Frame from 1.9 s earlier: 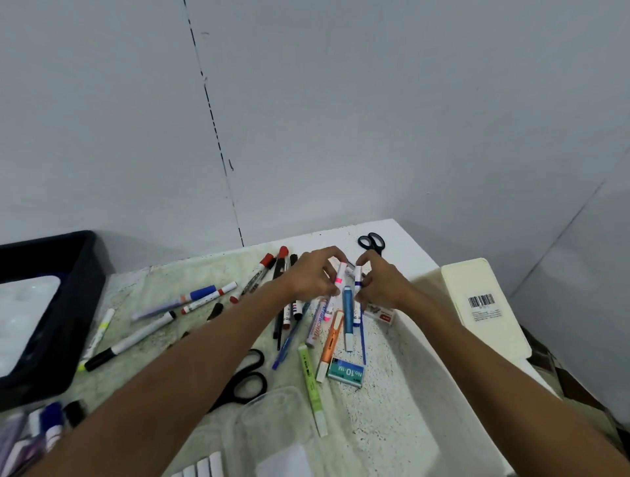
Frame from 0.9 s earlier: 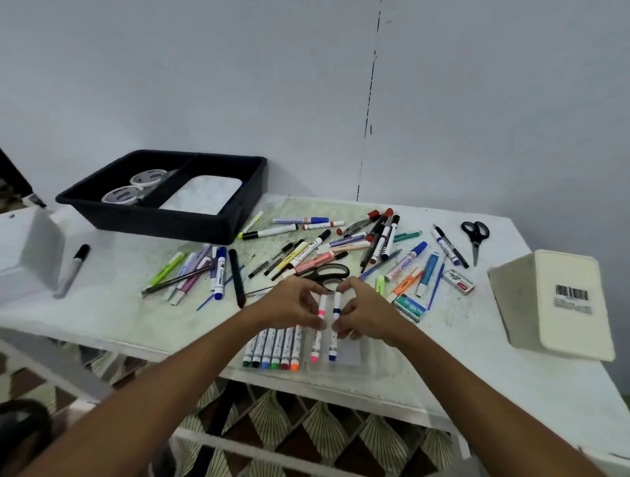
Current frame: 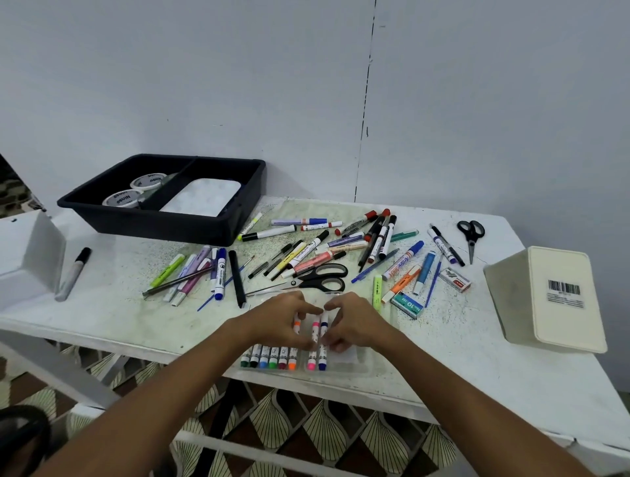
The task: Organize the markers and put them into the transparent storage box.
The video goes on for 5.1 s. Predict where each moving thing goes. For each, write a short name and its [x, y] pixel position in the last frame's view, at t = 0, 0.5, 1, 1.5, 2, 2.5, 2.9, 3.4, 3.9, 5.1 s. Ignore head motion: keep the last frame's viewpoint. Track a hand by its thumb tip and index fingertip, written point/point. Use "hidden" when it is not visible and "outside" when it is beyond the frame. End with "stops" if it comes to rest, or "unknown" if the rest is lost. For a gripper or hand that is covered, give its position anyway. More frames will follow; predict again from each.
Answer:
white marker with purple band: [442, 246] [442, 246] [442, 246] [440, 241] [439, 238] [369, 216] [342, 233] [334, 249] [338, 326] [332, 344]
white marker with brown band: [377, 244] [377, 244] [377, 244] [377, 244] [377, 244] [377, 244] [377, 244] [369, 232] [351, 316] [340, 344]
left hand: [321, 341]/[327, 302] [322, 347]/[322, 304] [320, 347]/[321, 308] [348, 282]/[347, 271] [380, 251]/[381, 244] [378, 220]/[374, 203] [348, 228]/[340, 211] [341, 244]/[336, 225] [350, 325]/[345, 292] [341, 352]/[336, 309]
right hand: [326, 345]/[330, 306] [320, 343]/[323, 306] [322, 344]/[322, 307] [421, 243]/[419, 240] [450, 251]/[451, 252] [375, 233]/[374, 234] [373, 247]/[387, 220] [368, 229]/[374, 210] [350, 308]/[353, 285] [336, 348]/[339, 304]

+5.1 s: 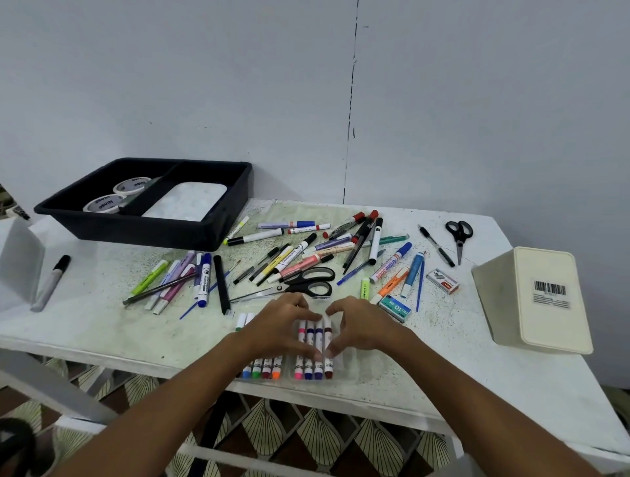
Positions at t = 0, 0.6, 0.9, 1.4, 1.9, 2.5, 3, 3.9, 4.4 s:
white marker with red band: [308, 228] [308, 228] [308, 228] [308, 228] [307, 229] [287, 225] [230, 258] [271, 282] [336, 331]
white marker with yellow band: [236, 230] [236, 230] [236, 230] [236, 230] [236, 230] [236, 230] [252, 230] [289, 230] [351, 324]
left hand: [326, 359]/[323, 313] [325, 355]/[322, 313] [324, 345]/[322, 308] [287, 249]/[286, 240] [281, 229]/[284, 222] [287, 235]/[290, 225] [231, 263]/[226, 229] [274, 287]/[273, 256] [341, 336]/[334, 299]
right hand: [322, 355]/[326, 308] [323, 353]/[325, 310] [324, 340]/[323, 311] [336, 238]/[337, 235] [321, 226]/[325, 223] [289, 212]/[288, 208] [228, 236]/[252, 222] [293, 233]/[302, 213] [351, 315]/[353, 294]

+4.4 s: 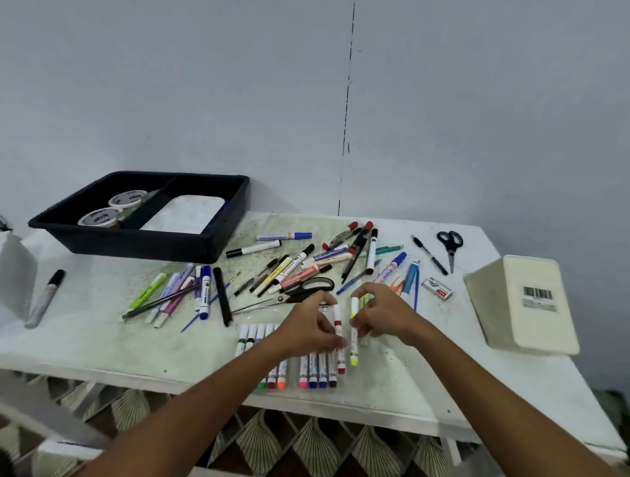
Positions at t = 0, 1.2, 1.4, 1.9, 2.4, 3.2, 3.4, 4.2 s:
white marker with red band: [340, 339] [343, 363] [342, 363] [342, 364] [341, 362] [333, 361] [333, 361] hidden
white marker with yellow band: [354, 331] [351, 361] [351, 361] [351, 362] [350, 359] [341, 363] [341, 363] hidden
transparent marker case: [295, 356] [295, 356] [295, 356] [295, 356] [295, 356] [299, 351] [290, 343] [283, 339]
left hand: [344, 344]/[335, 309] [353, 365]/[344, 329] [349, 365]/[344, 326] [346, 364]/[342, 324] [343, 361]/[339, 322] [251, 348]/[230, 311] [246, 328]/[223, 296] [259, 366]/[262, 324]
right hand: [352, 324]/[353, 303] [348, 358]/[347, 321] [349, 358]/[349, 321] [350, 359]/[348, 324] [353, 358]/[349, 324] [355, 362]/[350, 329] [344, 368]/[344, 333] [304, 317]/[299, 296]

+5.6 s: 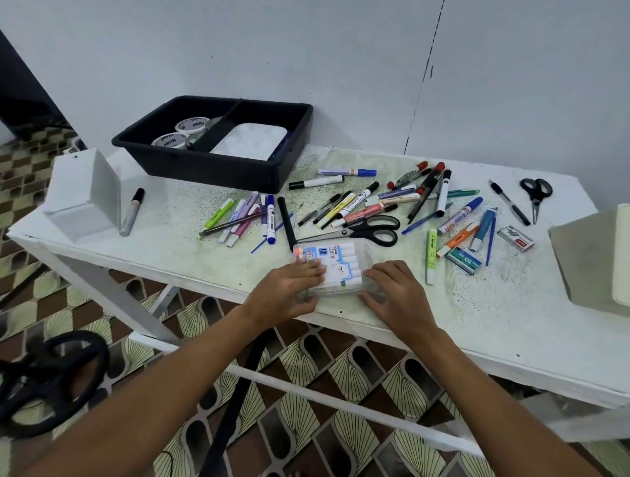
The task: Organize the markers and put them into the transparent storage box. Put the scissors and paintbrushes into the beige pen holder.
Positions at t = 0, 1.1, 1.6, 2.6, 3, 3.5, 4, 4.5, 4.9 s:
transparent marker case: [332, 268] [365, 289] [312, 200] [235, 141] [236, 144] stops
beige pen holder: [594, 268] [594, 268] [594, 268] [594, 268] [594, 268] [594, 268] [594, 268] [620, 256] outside
left hand: [319, 297]/[322, 275] [366, 321]/[366, 277] [309, 230]/[309, 194] [221, 143]/[231, 133] [224, 146]/[228, 142] [262, 138]/[267, 128] [444, 202]/[460, 188] [598, 262]/[620, 197] [613, 185]/[586, 120]
right hand: [361, 295]/[368, 274] [384, 279]/[391, 248] [327, 195]/[335, 164] [242, 131]/[254, 118] [242, 142]/[254, 129] [271, 132]/[277, 122] [477, 195]/[490, 179] [583, 274]/outside outside

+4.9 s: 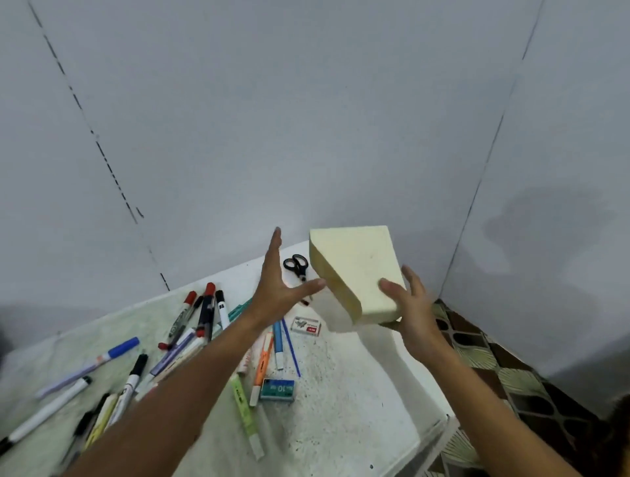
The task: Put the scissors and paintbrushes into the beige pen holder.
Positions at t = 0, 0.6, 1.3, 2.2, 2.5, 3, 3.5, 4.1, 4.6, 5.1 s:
beige pen holder: [356, 273] [324, 307] [364, 319] [362, 311] stops
small black scissors: [299, 270] [299, 270] [299, 270] [294, 264] [294, 265] [248, 256] [252, 274] [389, 229] [395, 254] [392, 272]
large black-handled scissors: [158, 445] [158, 445] [158, 445] [158, 445] [158, 445] [161, 442] [190, 389] [354, 208] [378, 239] [384, 260]
left hand: [327, 281]/[284, 227] [318, 349]/[285, 255] [354, 358]/[343, 268] [216, 328]/[214, 303] [174, 362]/[177, 337] [185, 456]/[180, 399] [207, 383]/[201, 334] [359, 214]/[356, 159] [381, 262]/[382, 206] [389, 286]/[392, 230]
right hand: [379, 281]/[395, 266] [359, 317]/[363, 293] [390, 316]/[381, 313] [282, 273]/[286, 262] [282, 271]/[288, 269] [234, 263]/[239, 242] [244, 274]/[242, 239] [391, 226]/[399, 190] [394, 262]/[401, 228] [389, 289]/[394, 257]

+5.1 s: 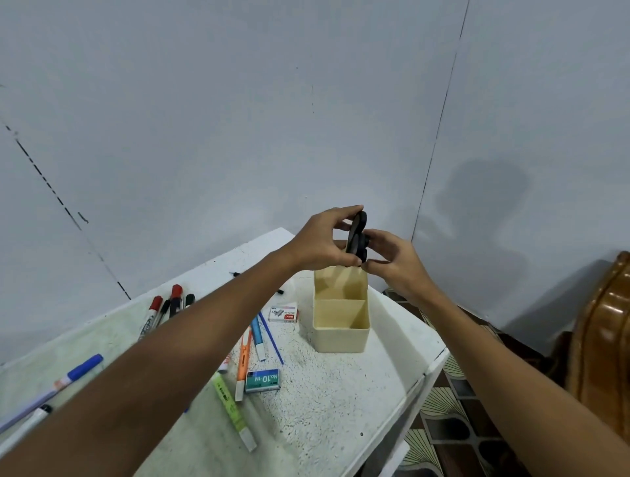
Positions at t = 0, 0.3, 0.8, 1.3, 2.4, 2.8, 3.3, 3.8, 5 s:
thin blue paintbrush: [271, 337] [271, 337] [271, 337] [271, 337] [271, 337] [271, 337] [272, 329] [217, 286] [208, 307]
thin black paintbrush: [163, 347] [163, 347] [163, 347] [163, 347] [163, 347] [163, 347] [163, 347] [163, 347] [167, 310]
black-capped whiteboard marker: [188, 301] [188, 301] [188, 301] [188, 301] [181, 326] [179, 331] [172, 342] [184, 353] [184, 353]
left hand: [361, 263]/[359, 209] [366, 255]/[365, 205] [368, 249]/[368, 225] [328, 263]/[325, 245] [187, 375]/[185, 355] [175, 367]/[178, 351] [168, 366]/[172, 362] [155, 363]/[164, 349] [178, 269]/[173, 273]
right hand: [362, 266]/[363, 235] [359, 263]/[359, 236] [362, 260]/[359, 238] [369, 255]/[368, 248] [232, 328]/[226, 326] [267, 287]/[266, 287] [256, 294]/[267, 293] [226, 270]/[225, 276] [197, 287]/[189, 287]

